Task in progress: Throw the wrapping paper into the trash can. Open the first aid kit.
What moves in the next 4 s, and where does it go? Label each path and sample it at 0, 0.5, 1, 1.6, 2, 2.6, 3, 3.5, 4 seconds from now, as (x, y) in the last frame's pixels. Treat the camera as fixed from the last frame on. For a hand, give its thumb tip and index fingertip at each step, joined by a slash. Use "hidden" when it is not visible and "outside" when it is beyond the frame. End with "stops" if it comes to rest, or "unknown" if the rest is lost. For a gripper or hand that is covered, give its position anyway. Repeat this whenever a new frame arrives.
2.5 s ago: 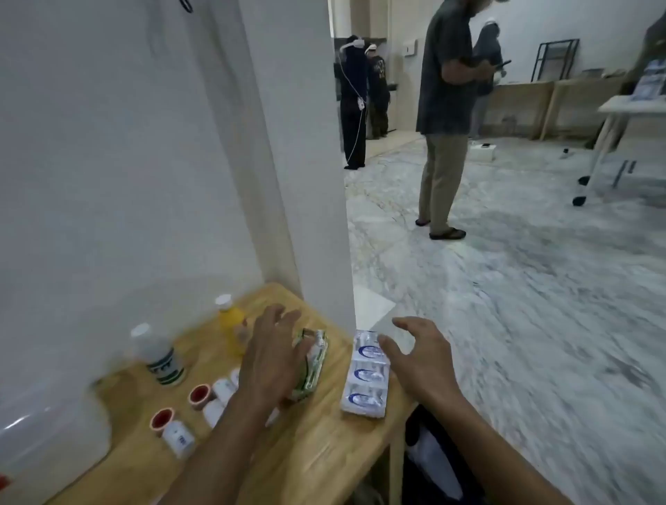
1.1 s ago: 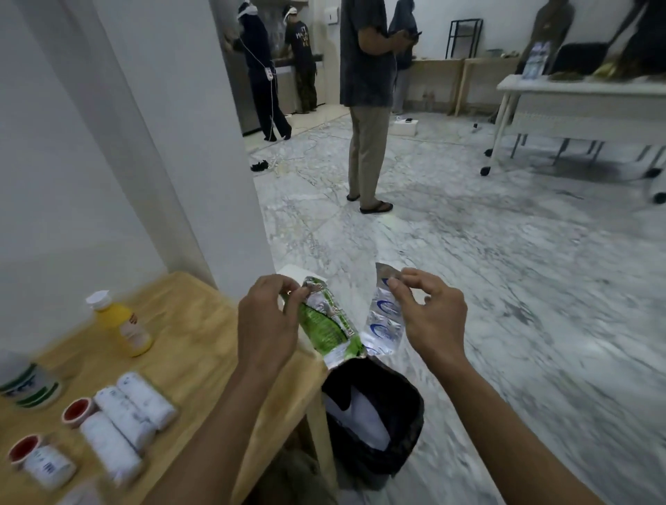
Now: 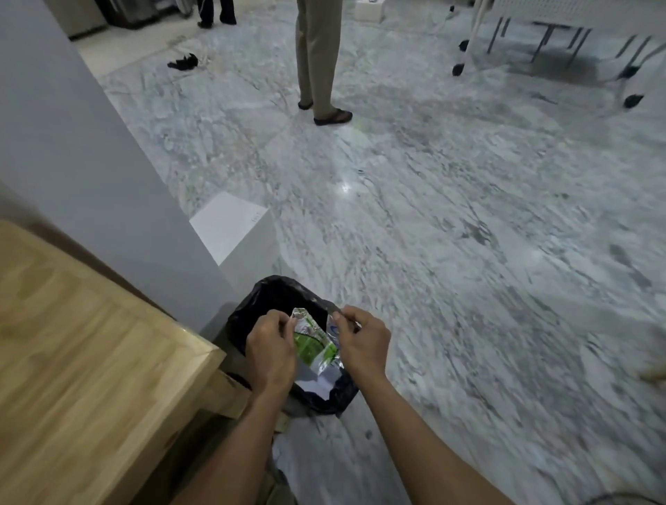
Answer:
green foil wrapper: (311, 343) (318, 376) (318, 376) hidden hidden hidden hidden hidden hidden
left hand: (292, 318)/(290, 326) (303, 321)/(283, 306) (303, 322)/(285, 306) (249, 328)/(208, 279) unknown
right hand: (338, 317)/(333, 323) (328, 317)/(342, 304) (331, 318)/(345, 303) (312, 291)/(338, 246) unknown

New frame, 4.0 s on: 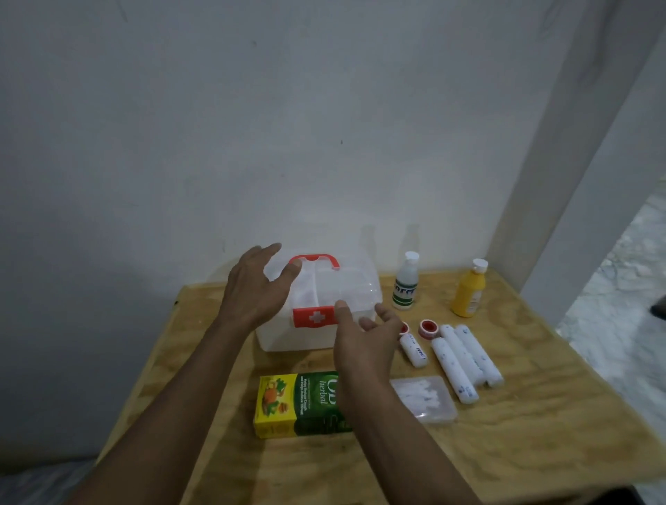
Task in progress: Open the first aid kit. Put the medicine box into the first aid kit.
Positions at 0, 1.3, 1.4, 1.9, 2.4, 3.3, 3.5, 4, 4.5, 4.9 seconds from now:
left hand: (295, 258)/(276, 241) (297, 263)/(279, 244) (298, 263)/(281, 244) (274, 256)/(263, 242) (294, 283)/(264, 256) (298, 299)/(293, 281) stops
right hand: (341, 302)/(376, 300) (324, 308)/(330, 295) (322, 303)/(328, 293) (325, 287)/(329, 277) (316, 189)/(323, 182) (315, 161)/(329, 157) (315, 162)/(328, 158) (333, 193)/(341, 186) (336, 337)/(340, 315) (324, 426)/(326, 362)

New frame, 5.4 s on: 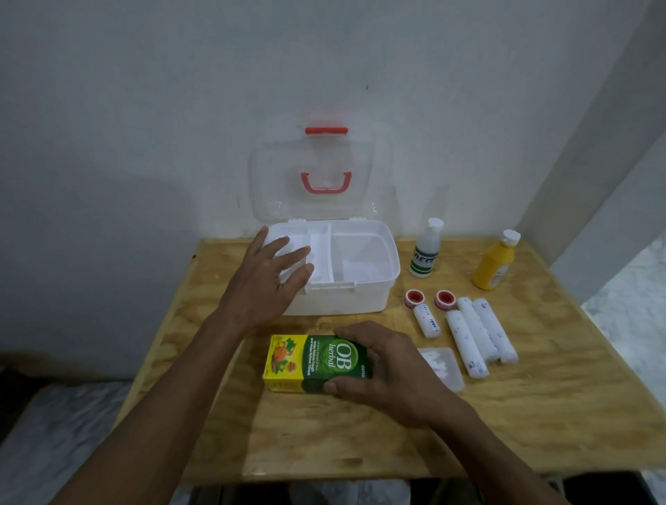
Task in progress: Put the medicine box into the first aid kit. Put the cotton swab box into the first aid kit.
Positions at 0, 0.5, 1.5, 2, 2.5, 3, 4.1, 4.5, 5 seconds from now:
green and yellow medicine box: (316, 363) (394, 233) (350, 264) (353, 269) (343, 275) stops
clear cotton swab box: (440, 369) (440, 369) (440, 369) (440, 369) (440, 369) (440, 369) (421, 370) (421, 371) (403, 246)
right hand: (326, 384)/(330, 326) (404, 241)/(409, 197) (349, 277)/(344, 246) (349, 242)/(339, 236) (325, 240)/(328, 216) (324, 243)/(329, 212) (432, 382)/(430, 333) (428, 395)/(425, 338) (407, 270)/(416, 221)

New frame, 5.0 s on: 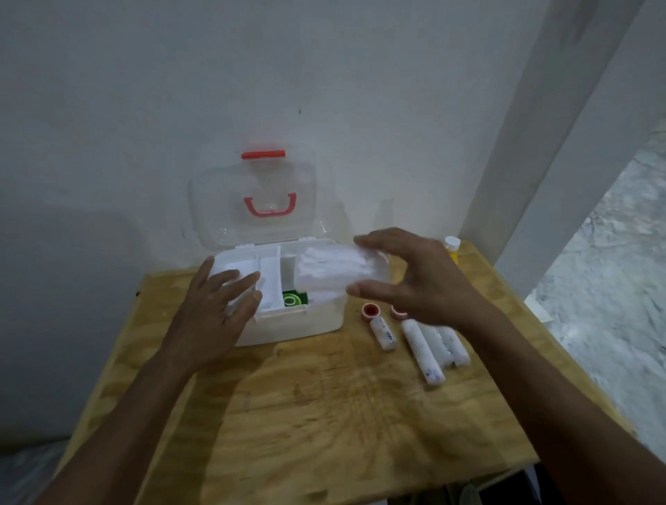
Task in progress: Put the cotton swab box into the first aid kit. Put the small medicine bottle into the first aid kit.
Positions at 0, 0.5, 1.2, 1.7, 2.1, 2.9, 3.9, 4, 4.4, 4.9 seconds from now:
clear cotton swab box: (341, 269) (309, 258) (301, 272) (296, 273) (292, 276) (288, 283) hidden hidden hidden hidden
red and white tape roll: (370, 310) (370, 310) (370, 310) (370, 310) (370, 310) (370, 310) (370, 310) (370, 310) (370, 310) (358, 331)
left hand: (255, 292)/(256, 271) (251, 293)/(253, 271) (251, 293)/(253, 271) (251, 293)/(252, 273) (252, 293)/(253, 272) (251, 292)/(253, 272) (302, 304)/(293, 284) (352, 327)/(351, 309) (371, 319)/(375, 300) (366, 336)/(364, 325)
right hand: (351, 290)/(356, 240) (311, 270)/(314, 231) (299, 290)/(296, 252) (309, 268)/(294, 250) (288, 260)/(287, 245) (273, 258)/(277, 233) (427, 277)/(426, 269) (419, 296)/(420, 288) (401, 305)/(399, 302) (393, 313)/(398, 308)

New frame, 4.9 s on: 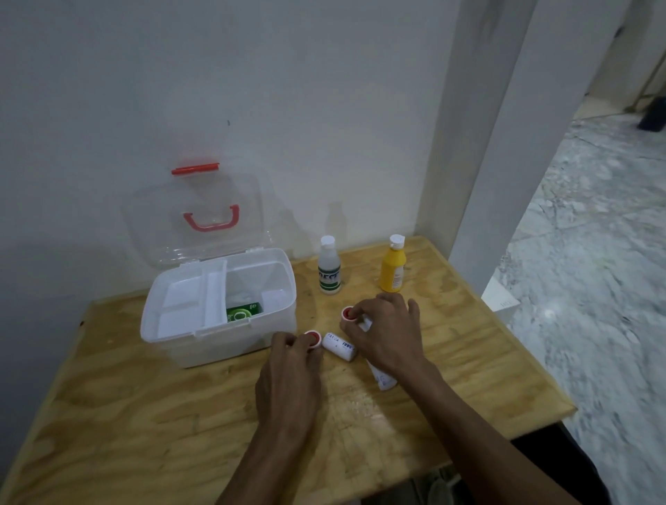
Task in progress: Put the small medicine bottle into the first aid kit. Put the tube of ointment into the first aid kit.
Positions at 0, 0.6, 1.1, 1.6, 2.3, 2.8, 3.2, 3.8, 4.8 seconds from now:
red and white tape roll: (312, 338) (310, 341) (287, 333) (162, 294) (171, 286) (172, 291) (171, 291) hidden (167, 293)
red and white tape roll: (349, 313) (345, 315) (334, 304) (218, 269) (178, 270) (184, 281) (185, 280) hidden (189, 283)
long white gauze roll: (380, 372) (380, 372) (380, 372) (380, 372) (380, 372) (380, 372) (380, 372) (380, 372) (370, 355)
left hand: (315, 343)/(315, 332) (312, 344)/(310, 336) (290, 347)/(289, 337) (162, 297)/(158, 297) (167, 284)/(163, 276) (169, 288)/(166, 281) (167, 289)/(163, 281) (207, 293)/(199, 278) (339, 350)/(336, 339)
right hand: (343, 317)/(351, 311) (340, 318)/(345, 317) (328, 311)/(334, 307) (217, 278)/(222, 272) (171, 273)/(179, 266) (175, 283)/(185, 272) (178, 283)/(185, 272) (271, 260)/(275, 252) (370, 365)/(378, 358)

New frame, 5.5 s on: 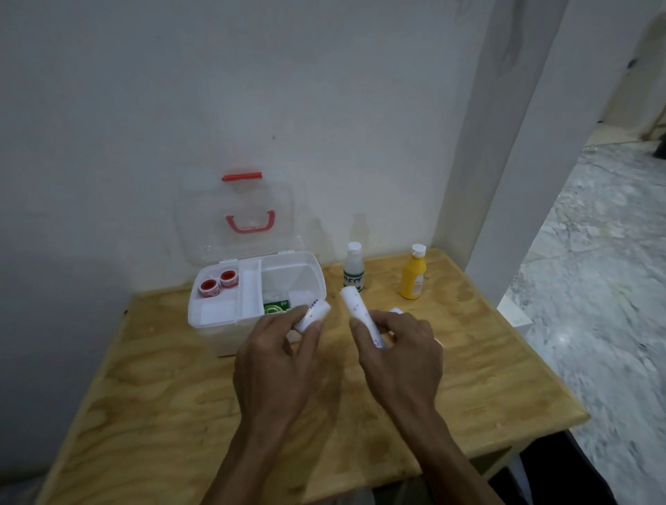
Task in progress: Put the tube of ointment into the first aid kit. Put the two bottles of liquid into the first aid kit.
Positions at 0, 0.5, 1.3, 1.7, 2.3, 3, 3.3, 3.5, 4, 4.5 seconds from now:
short white gauze roll: (313, 315) (205, 292) (217, 302) (218, 302) (220, 303) stops
long white gauze roll: (361, 317) (246, 262) (241, 276) (242, 279) (249, 290) stops
white bottle with green label: (354, 267) (354, 267) (354, 267) (354, 267) (354, 267) (354, 267) (354, 257) (354, 259) (355, 259) (362, 238)
yellow bottle with white cap: (413, 273) (413, 273) (413, 273) (413, 273) (413, 273) (413, 273) (412, 271) (411, 271) (411, 270) (412, 242)
left hand: (318, 325)/(305, 306) (211, 291)/(201, 283) (224, 300)/(213, 290) (223, 298)/(212, 289) (240, 279)/(230, 267) (368, 251)/(354, 231) (363, 254)/(355, 238) (362, 254)/(356, 241) (362, 254)/(358, 242) (372, 227)/(363, 212)
right hand: (358, 321)/(365, 317) (246, 262)/(255, 264) (234, 275)/(252, 270) (239, 279)/(253, 275) (271, 262)/(277, 250) (414, 247)/(424, 235) (409, 254)/(417, 243) (411, 256)/(419, 245) (416, 254)/(420, 246) (420, 225)/(429, 214)

